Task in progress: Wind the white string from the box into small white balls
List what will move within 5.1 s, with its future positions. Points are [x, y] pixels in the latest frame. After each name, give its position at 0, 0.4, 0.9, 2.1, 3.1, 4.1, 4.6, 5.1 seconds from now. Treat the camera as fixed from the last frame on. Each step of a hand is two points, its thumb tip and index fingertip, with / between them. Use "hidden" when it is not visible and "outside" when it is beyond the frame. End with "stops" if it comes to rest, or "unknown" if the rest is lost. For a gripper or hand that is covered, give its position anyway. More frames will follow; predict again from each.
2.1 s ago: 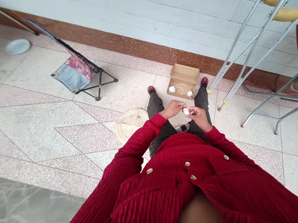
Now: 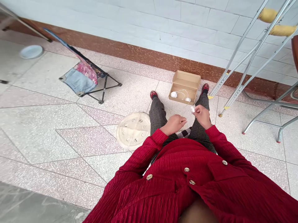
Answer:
white string ball: [193, 109] [187, 116] [191, 112] [193, 109] [191, 116] [187, 116] [186, 115] [192, 115]
left hand: [187, 121]/[183, 127] [185, 114]/[184, 120] [182, 118]/[179, 123] [188, 119]/[185, 126] [187, 119]/[184, 125] [184, 110]/[182, 115] [185, 112]/[184, 119] [186, 120]/[183, 126]
right hand: [191, 112]/[194, 111] [187, 120]/[189, 118] [190, 114]/[194, 111] [191, 110]/[194, 109] [189, 119]/[191, 117] [187, 118]/[188, 116] [185, 117]/[186, 112] [189, 116]/[192, 113]

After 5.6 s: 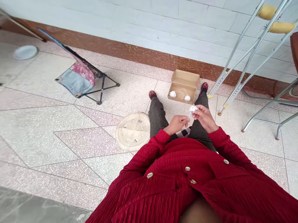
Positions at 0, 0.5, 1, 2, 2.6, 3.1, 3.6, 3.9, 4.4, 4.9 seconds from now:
white string ball: [193, 110] [187, 120] [187, 123] [195, 107] [189, 112] [187, 108] [190, 115] [191, 119] [190, 132] [189, 113]
left hand: [190, 120]/[187, 128] [186, 115]/[184, 120] [185, 117]/[183, 122] [190, 123]/[186, 129] [187, 117]/[186, 124] [186, 122]/[183, 128] [186, 118]/[185, 124] [187, 125]/[185, 129] [184, 129]/[183, 135] [183, 126]/[181, 133]
right hand: [193, 111]/[194, 108] [188, 123]/[187, 118] [186, 126]/[186, 122] [194, 110]/[198, 107] [189, 114]/[190, 110] [187, 110]/[187, 106] [189, 118]/[189, 114] [189, 121]/[192, 118] [190, 133]/[190, 131] [189, 117]/[190, 113]

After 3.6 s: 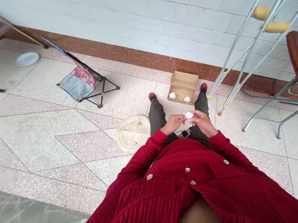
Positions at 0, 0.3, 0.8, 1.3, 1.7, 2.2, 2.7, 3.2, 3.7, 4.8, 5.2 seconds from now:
white string ball: [189, 115] [190, 119] [189, 132] [188, 114] [186, 118] [184, 126] [192, 107] [186, 123] [184, 121] [184, 129] [190, 114]
smaller white string ball: [187, 99] [187, 99] [187, 99] [187, 99] [187, 99] [187, 99] [187, 99] [187, 99] [187, 99] [187, 99] [180, 98]
left hand: [186, 118]/[184, 125] [187, 125]/[185, 130] [184, 129]/[182, 136] [183, 127]/[181, 133] [183, 119]/[182, 126] [183, 121]/[180, 128] [186, 125]/[183, 132] [183, 118]/[183, 123] [182, 124]/[181, 128] [183, 121]/[181, 125] [185, 125]/[182, 131]
right hand: [189, 118]/[189, 114] [188, 121]/[191, 118] [189, 134]/[189, 131] [188, 117]/[190, 114] [186, 120]/[187, 117] [185, 130]/[185, 126] [191, 111]/[192, 106] [185, 127]/[185, 123] [184, 123]/[184, 120] [185, 132]/[184, 128] [189, 118]/[190, 114]

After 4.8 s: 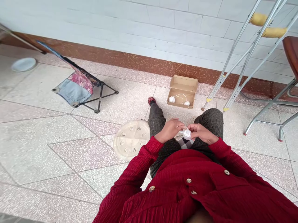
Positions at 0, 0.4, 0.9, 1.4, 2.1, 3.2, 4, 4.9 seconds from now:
white string ball: [187, 134] [192, 118] [197, 114] [188, 125] [187, 124] [190, 129] [188, 125] [186, 129]
smaller white string ball: [187, 103] [180, 102] stops
left hand: [185, 126]/[183, 131] [187, 130]/[184, 136] [190, 130]/[187, 137] [185, 120]/[184, 125] [183, 122]/[183, 125] [186, 125]/[185, 131] [185, 121]/[184, 128] [185, 121]/[185, 125]
right hand: [188, 137]/[187, 133] [191, 122]/[192, 118] [196, 116]/[197, 114] [188, 132]/[188, 125] [186, 127]/[186, 123] [190, 132]/[190, 128] [188, 129]/[189, 123] [186, 133]/[186, 128]

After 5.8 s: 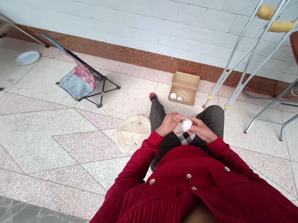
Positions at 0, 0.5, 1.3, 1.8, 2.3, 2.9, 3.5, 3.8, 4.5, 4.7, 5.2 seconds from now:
white string ball: [187, 125] [191, 113] [188, 130] [196, 123] [191, 130] [199, 106] [186, 121] [193, 111] [193, 113] [187, 125] [193, 101]
left hand: [185, 118]/[184, 123] [189, 128]/[186, 135] [186, 125]/[186, 129] [191, 137]/[187, 143] [190, 125]/[189, 128] [188, 126]/[185, 132] [182, 120]/[183, 127] [188, 127]/[186, 132] [190, 125]/[187, 131] [185, 120]/[184, 124] [188, 115]/[187, 121]
right hand: [187, 128]/[187, 123] [190, 116]/[194, 113] [188, 135]/[185, 124] [196, 126]/[196, 121] [192, 132]/[189, 128] [199, 107]/[199, 106] [187, 124]/[186, 119] [192, 113]/[194, 110] [192, 115]/[195, 112] [187, 128]/[189, 124] [191, 105]/[194, 101]

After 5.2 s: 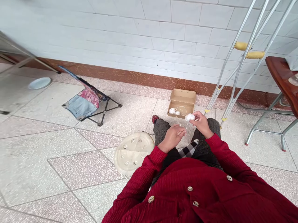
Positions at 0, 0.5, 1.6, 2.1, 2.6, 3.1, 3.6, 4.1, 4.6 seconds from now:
white string ball: [190, 117] [188, 123] [188, 131] [192, 125] [193, 121] [187, 138] [189, 131] [188, 129] [194, 125]
smaller white string ball: [178, 113] [178, 113] [184, 114] [188, 115] stops
left hand: [186, 131]/[186, 137] [184, 124]/[185, 130] [185, 131]/[184, 135] [188, 135]/[186, 140] [188, 133]/[186, 139] [186, 131]/[185, 137] [187, 133]/[187, 136] [185, 124]/[184, 128] [190, 139]/[186, 145]
right hand: [188, 121]/[191, 117] [190, 124]/[188, 117] [188, 134]/[188, 129] [190, 129]/[192, 123] [193, 122]/[194, 119] [188, 141]/[186, 137] [189, 134]/[191, 129] [189, 132]/[188, 123] [193, 127]/[194, 123]

